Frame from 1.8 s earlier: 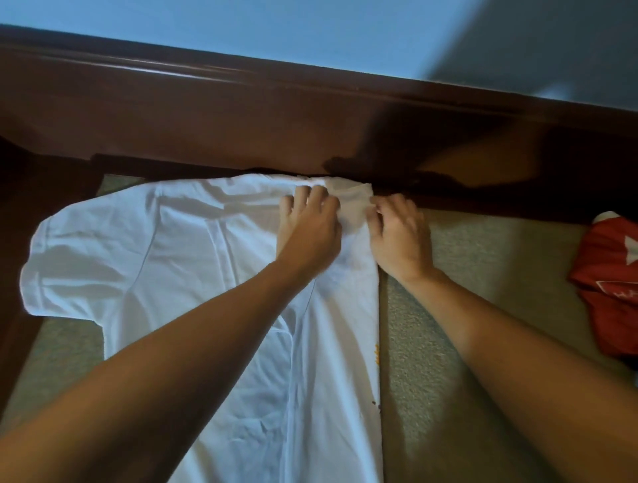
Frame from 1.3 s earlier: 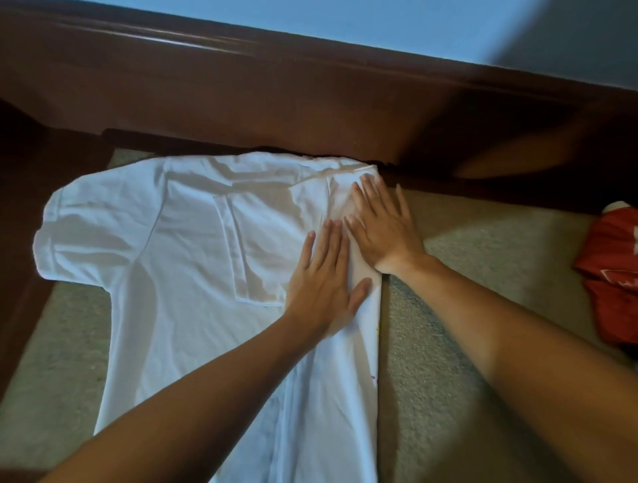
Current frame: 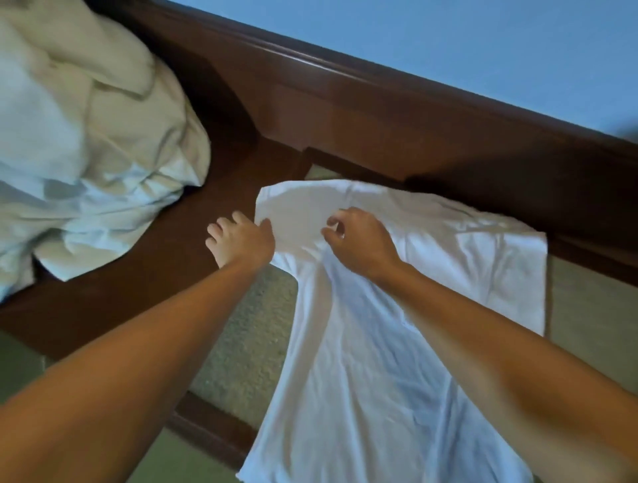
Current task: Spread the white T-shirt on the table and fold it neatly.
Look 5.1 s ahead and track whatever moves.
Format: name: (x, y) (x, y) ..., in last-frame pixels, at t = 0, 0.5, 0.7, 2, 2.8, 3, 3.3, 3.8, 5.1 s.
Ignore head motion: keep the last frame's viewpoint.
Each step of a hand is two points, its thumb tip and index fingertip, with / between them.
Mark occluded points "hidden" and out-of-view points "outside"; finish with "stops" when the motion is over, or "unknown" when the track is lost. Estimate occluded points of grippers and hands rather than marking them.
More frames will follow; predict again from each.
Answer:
white T-shirt with colourful print: (394, 334) (388, 315) (398, 321) (427, 359) (427, 367) (427, 367) (427, 388) (425, 408) (434, 418)
left hand: (262, 220)/(237, 223) (281, 208)/(280, 212) (322, 222)/(322, 209) (421, 311)/(416, 303) (437, 313)/(431, 310) (397, 317)/(394, 302) (357, 382)/(319, 364) (312, 450)/(309, 424) outside
right hand: (325, 225)/(327, 224) (277, 184)/(283, 204) (301, 181)/(312, 199) (455, 238)/(463, 249) (461, 255)/(475, 243) (440, 281)/(445, 281) (357, 340)/(387, 364) (371, 346)/(379, 372) (395, 455)/(402, 480)

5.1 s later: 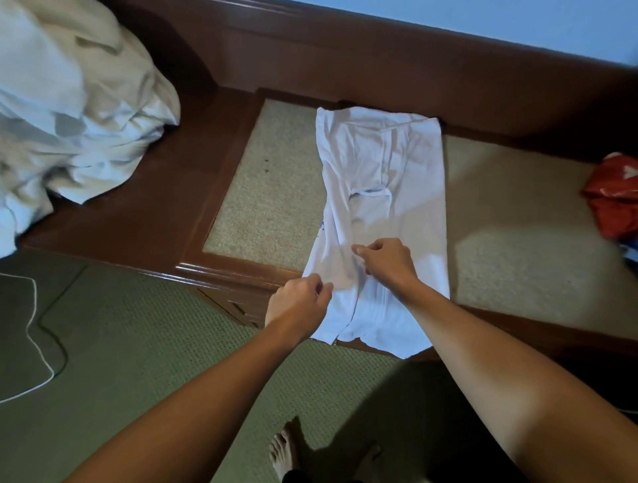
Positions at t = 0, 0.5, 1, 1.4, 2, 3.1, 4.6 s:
white T-shirt with colourful print: (379, 229) (377, 224) (379, 218) (378, 206) (381, 206) (379, 210) (384, 228)
left hand: (329, 283)/(319, 298) (338, 177)/(333, 183) (328, 120)/(336, 106) (338, 101)/(340, 102) (365, 100)/(362, 104) (377, 157)/(371, 142) (369, 276)/(360, 282)
right hand: (356, 244)/(364, 263) (381, 174)/(384, 183) (381, 133)/(393, 137) (402, 131)/(401, 138) (418, 134)/(419, 142) (378, 166)/(394, 145) (381, 273)/(390, 282)

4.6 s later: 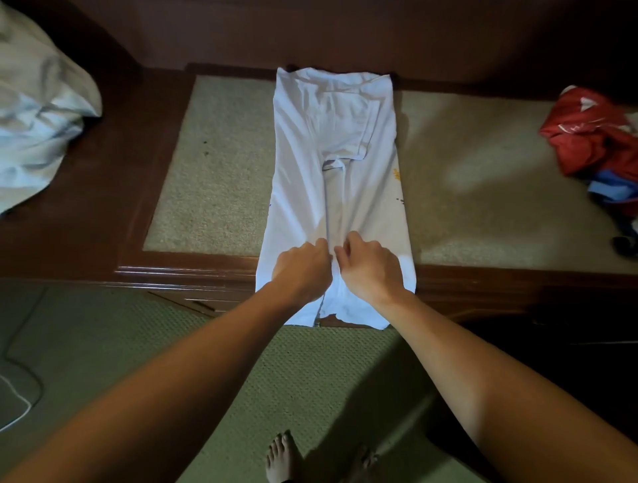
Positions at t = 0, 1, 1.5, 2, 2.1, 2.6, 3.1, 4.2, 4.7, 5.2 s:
white T-shirt with colourful print: (336, 194) (336, 199) (333, 217) (331, 176) (333, 167) (337, 165) (336, 163) (336, 149) (336, 109) (339, 107)
left hand: (327, 249)/(318, 256) (271, 315)/(255, 311) (273, 308)/(272, 317) (265, 220)/(267, 218) (276, 210)/(267, 202) (280, 181)/(276, 179) (275, 152)/(271, 164) (317, 247)/(316, 240) (312, 130)/(304, 125) (298, 55)/(290, 61)
right hand: (339, 243)/(352, 252) (382, 311)/(398, 318) (376, 321)/(384, 338) (406, 217)/(408, 231) (402, 207)/(403, 217) (395, 180)/(397, 180) (395, 164)/(399, 174) (367, 242)/(372, 242) (381, 109)/(380, 112) (369, 54)/(367, 53)

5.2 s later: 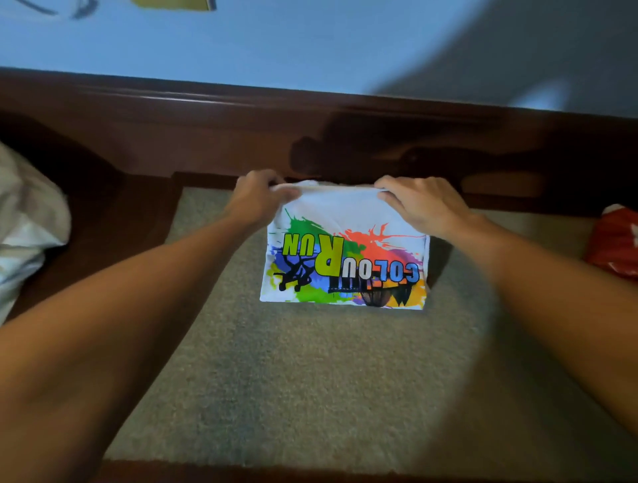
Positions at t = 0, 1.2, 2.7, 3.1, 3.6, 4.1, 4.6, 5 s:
white T-shirt with colourful print: (345, 247) (339, 241) (375, 206) (331, 284) (332, 281) (326, 283) (238, 272) (241, 274)
left hand: (297, 190)/(287, 194) (349, 282)/(340, 268) (367, 162)/(380, 156) (278, 301)/(272, 269) (297, 304)/(279, 275) (265, 278)/(263, 259) (163, 271)/(154, 252) (164, 275)/(160, 257)
right hand: (382, 191)/(379, 184) (368, 254)/(383, 237) (425, 202)/(402, 198) (361, 315)/(364, 273) (348, 307)/(373, 274) (337, 287)/(366, 253) (235, 277)/(270, 238) (236, 275)/(277, 244)

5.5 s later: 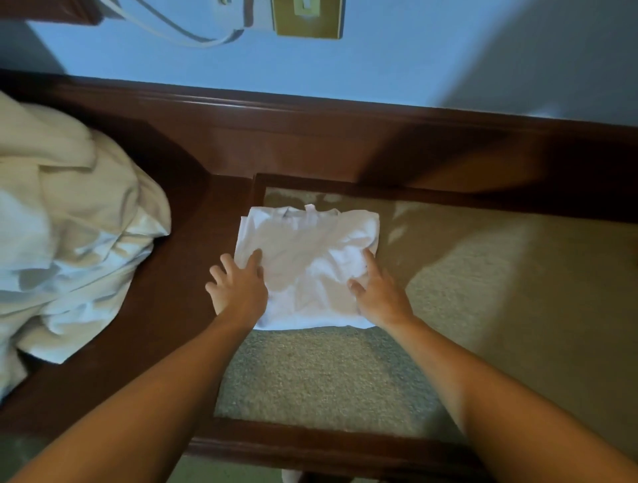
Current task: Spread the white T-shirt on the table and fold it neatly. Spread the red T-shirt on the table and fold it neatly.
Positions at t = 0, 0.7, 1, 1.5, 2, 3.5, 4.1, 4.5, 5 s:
red T-shirt with blue hem: outside outside outside outside outside (569, 375) (616, 351) (594, 323) (551, 311)
left hand: (258, 267)/(254, 249) (297, 264)/(293, 251) (440, 246)/(434, 238) outside outside (595, 314)/(575, 302) outside (619, 210)/(617, 212) (582, 205)/(558, 200)
right hand: (352, 278)/(364, 248) (371, 273)/(393, 253) (495, 268)/(501, 271) outside outside outside outside outside outside

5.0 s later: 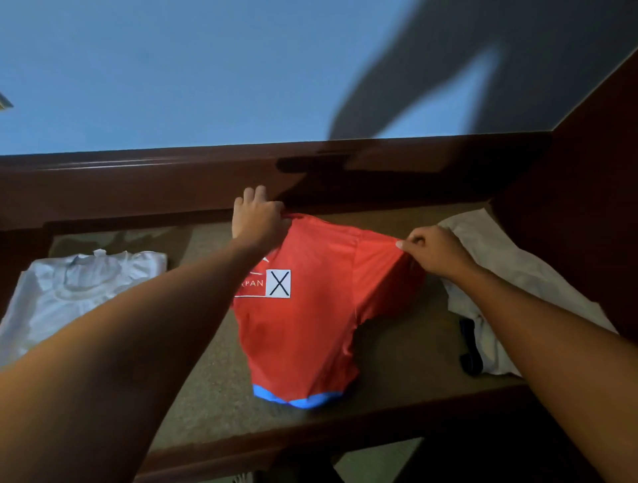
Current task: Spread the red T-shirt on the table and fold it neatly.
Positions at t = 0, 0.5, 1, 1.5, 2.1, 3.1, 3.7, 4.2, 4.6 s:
red T-shirt with blue hem: (309, 304) (331, 290) (331, 290) (328, 286) (311, 285) (295, 279) (278, 282) (268, 286) (274, 297)
left hand: (288, 218)/(280, 214) (340, 226)/(327, 210) (364, 269)/(357, 243) (308, 237)/(309, 234) (236, 259)/(232, 254) (217, 249)/(204, 254) (193, 265)/(176, 250) (179, 301)/(184, 293) (250, 362)/(248, 364)
right hand: (398, 242)/(405, 253) (406, 241)/(407, 222) (414, 252)/(421, 243) (355, 246)/(354, 240) (260, 260)/(244, 233) (258, 262)/(264, 219) (256, 266)/(266, 232) (234, 311)/(245, 303) (331, 340)/(357, 332)

